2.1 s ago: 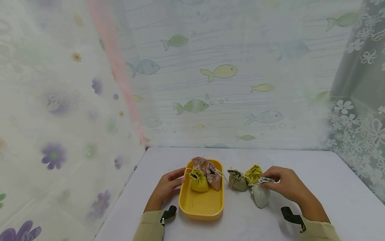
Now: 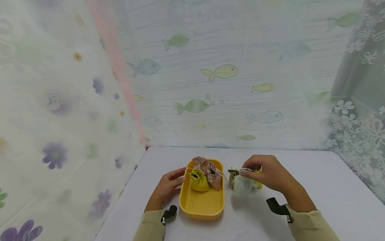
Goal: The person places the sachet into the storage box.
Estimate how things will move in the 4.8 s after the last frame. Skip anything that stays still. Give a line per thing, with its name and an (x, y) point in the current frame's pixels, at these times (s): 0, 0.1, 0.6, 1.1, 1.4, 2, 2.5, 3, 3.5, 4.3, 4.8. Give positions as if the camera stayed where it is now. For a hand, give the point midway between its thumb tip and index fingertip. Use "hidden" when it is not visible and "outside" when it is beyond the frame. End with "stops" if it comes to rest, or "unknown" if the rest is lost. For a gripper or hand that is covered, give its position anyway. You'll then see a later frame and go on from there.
pale grey-white sachet: (242, 184) (241, 183) (231, 183) (221, 185) (217, 188) (213, 191) stops
right hand: (240, 173) (238, 172) (229, 171) (218, 172) (213, 175) (209, 178) (210, 178) (209, 180) (212, 176) (233, 168) (235, 171)

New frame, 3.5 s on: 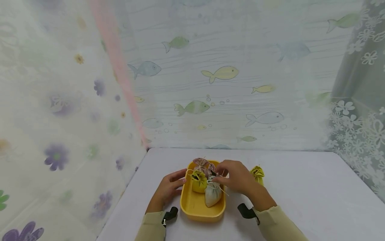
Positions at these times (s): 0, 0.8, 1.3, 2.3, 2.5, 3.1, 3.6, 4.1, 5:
olive-green sachet: (239, 182) (239, 182) (239, 182) (241, 181) (241, 182) (242, 180) (241, 179) (235, 183) (210, 189)
right hand: (213, 177) (234, 170) (236, 172) (237, 173) (237, 173) (238, 167) (239, 165) (233, 169) (205, 172)

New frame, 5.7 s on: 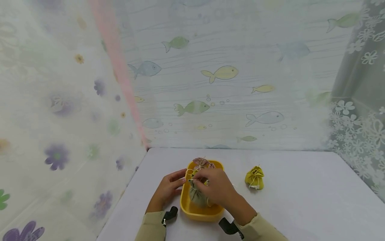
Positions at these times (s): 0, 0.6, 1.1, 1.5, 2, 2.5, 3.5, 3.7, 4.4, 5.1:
right hand: (191, 181) (188, 183) (187, 185) (187, 184) (195, 181) (205, 176) (238, 169) (245, 167) (250, 169) (251, 171)

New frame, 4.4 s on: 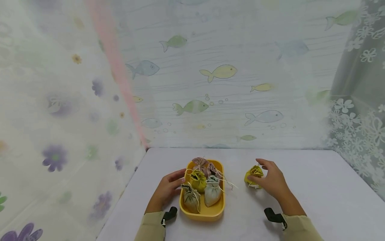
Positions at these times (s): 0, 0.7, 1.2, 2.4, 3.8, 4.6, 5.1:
yellow sachet: (254, 177) (253, 177) (252, 177) (247, 174) (231, 180) (216, 189) (211, 195)
right hand: (250, 168) (250, 170) (250, 168) (245, 164) (230, 169) (219, 174) (213, 180)

